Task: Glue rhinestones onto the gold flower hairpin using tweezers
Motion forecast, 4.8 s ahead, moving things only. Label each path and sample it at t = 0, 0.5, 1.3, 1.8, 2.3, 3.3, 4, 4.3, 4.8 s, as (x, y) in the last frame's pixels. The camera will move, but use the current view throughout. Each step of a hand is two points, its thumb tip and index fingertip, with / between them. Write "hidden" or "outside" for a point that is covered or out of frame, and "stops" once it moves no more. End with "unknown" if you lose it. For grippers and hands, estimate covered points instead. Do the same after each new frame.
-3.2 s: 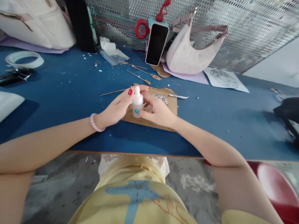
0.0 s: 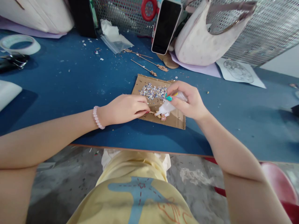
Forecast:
white glue bottle with yellow label: (171, 104) (177, 99) (178, 102) (177, 108) (177, 111) (178, 115) (178, 116) (181, 110) (180, 110)
gold hairpin with pink flower: (157, 115) (157, 115) (160, 119) (162, 121) stops
left hand: (146, 111)/(148, 112) (146, 110)/(147, 112) (149, 115)/(149, 116) (151, 118)/(151, 119) stops
right hand: (167, 98)/(166, 97) (178, 94)/(176, 90) (188, 79)/(187, 86) (185, 81)/(184, 96) (217, 64)/(190, 104) (217, 65)/(193, 108) (222, 62)/(194, 109) (225, 60)/(194, 100) (221, 62)/(194, 101)

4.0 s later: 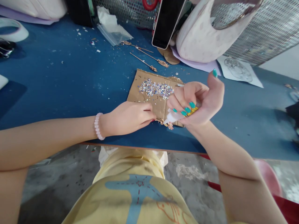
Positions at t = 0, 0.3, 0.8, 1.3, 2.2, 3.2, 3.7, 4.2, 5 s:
white glue bottle with yellow label: (180, 114) (182, 107) (181, 107) (180, 110) (179, 110) (183, 103) (177, 96) (189, 84) (192, 81)
gold hairpin with pink flower: (163, 123) (163, 121) (163, 120) (163, 122) (163, 122) (163, 117) (161, 110) (160, 102) (123, 62)
left hand: (152, 119)/(153, 118) (151, 117)/(152, 117) (152, 117)/(151, 117) (152, 118)/(153, 118) (152, 118)/(154, 117) (152, 114)/(153, 114) (149, 109)/(152, 108) (147, 102)/(150, 102) (119, 60)/(115, 64)
right hand: (232, 55)/(197, 106) (233, 54)/(197, 97) (229, 56)/(197, 98) (234, 55)/(195, 104) (241, 56)/(193, 104) (214, 67)/(196, 92) (184, 78)/(193, 81) (198, 73)/(195, 76) (199, 72)/(192, 76)

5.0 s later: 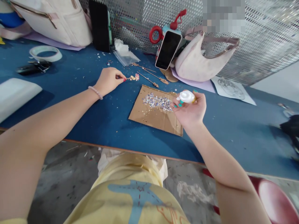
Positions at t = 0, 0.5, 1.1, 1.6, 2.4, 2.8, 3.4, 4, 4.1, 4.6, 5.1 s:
white glue bottle with yellow label: (187, 97) (186, 97) (184, 97) (184, 98) (179, 99) (190, 107) stops
gold hairpin with pink flower: (131, 78) (132, 80) (133, 73) (135, 74) (130, 60) (118, 39) (113, 43) (115, 37) (117, 37) (116, 38) (114, 42)
left hand: (128, 77)/(125, 80) (126, 81)/(127, 82) (127, 73)/(127, 75) (126, 78)/(128, 76) (124, 65)/(125, 63) (117, 44)/(114, 39) (112, 47)/(109, 47) (114, 40)/(110, 43) (116, 40)/(112, 41) (115, 41)/(111, 42) (110, 47)/(110, 46)
right hand: (193, 91)/(187, 93) (191, 89)/(186, 93) (189, 91)/(185, 93) (188, 92)/(184, 94) (185, 92)/(181, 95) (194, 97)/(190, 101) stops

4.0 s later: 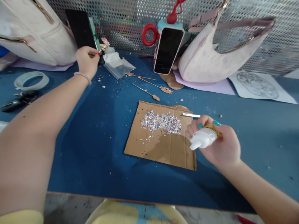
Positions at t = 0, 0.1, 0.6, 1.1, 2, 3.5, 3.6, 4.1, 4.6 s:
gold hairpin with pink flower: (102, 47) (105, 46) (104, 48) (104, 52) (95, 42) (109, 55) (108, 55) (103, 53) (97, 49)
left hand: (102, 51)/(99, 54) (104, 51)/(100, 52) (103, 52)/(100, 53) (99, 59)/(99, 57) (91, 50)/(91, 49) (104, 60)/(105, 58) (104, 60)/(105, 58) (97, 58)/(99, 56) (93, 56)/(93, 54)

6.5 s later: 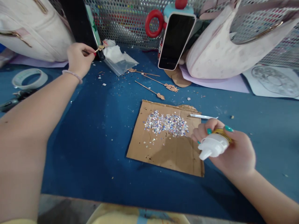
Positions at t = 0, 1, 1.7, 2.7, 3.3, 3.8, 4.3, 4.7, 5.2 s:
white glue bottle with yellow label: (215, 144) (162, 78) (165, 82) stops
gold hairpin with pink flower: (100, 48) (102, 44) (97, 42) (99, 44) (97, 38) (101, 40) (104, 40) (103, 40) (100, 37)
crumpled white tissue: (113, 53) (113, 53) (113, 53) hidden (104, 48) (103, 51) (106, 52) (108, 54) (109, 53)
left hand: (93, 55)/(95, 53) (98, 54)/(99, 53) (95, 54)/(96, 51) (97, 56)/(98, 54) (97, 50)/(96, 50) (100, 54)/(100, 52) (103, 53)/(103, 53) (103, 51)/(103, 54) (101, 48)/(101, 51)
right hand: (222, 128)/(212, 133) (159, 90)/(161, 78) (146, 57)/(139, 48) unknown

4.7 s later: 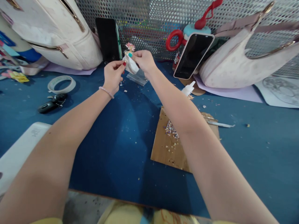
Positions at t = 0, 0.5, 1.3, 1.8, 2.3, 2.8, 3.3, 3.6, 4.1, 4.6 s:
gold hairpin with pink flower: (128, 53) (127, 51) (134, 54) (129, 53) (127, 49) (133, 54) (127, 55) (139, 60) stops
crumpled white tissue: (131, 64) (131, 63) (133, 57) (134, 57) (133, 60) (141, 60) stops
left hand: (128, 62)/(126, 64) (128, 60)/(125, 62) (133, 63)/(129, 65) (131, 62)/(123, 64) (124, 61)/(118, 63) (128, 66)/(121, 72) (127, 65)/(127, 72) (133, 67)/(132, 66) (133, 65)/(134, 62) (135, 64)/(137, 60)
right hand: (125, 50)/(130, 59) (128, 50)/(129, 55) (135, 53)/(134, 51) (138, 47)/(137, 52) (133, 52)/(134, 55) (139, 58)/(140, 56) (150, 147)/(139, 152) (195, 172)/(183, 175) (237, 169)/(226, 168) (233, 167)/(220, 165)

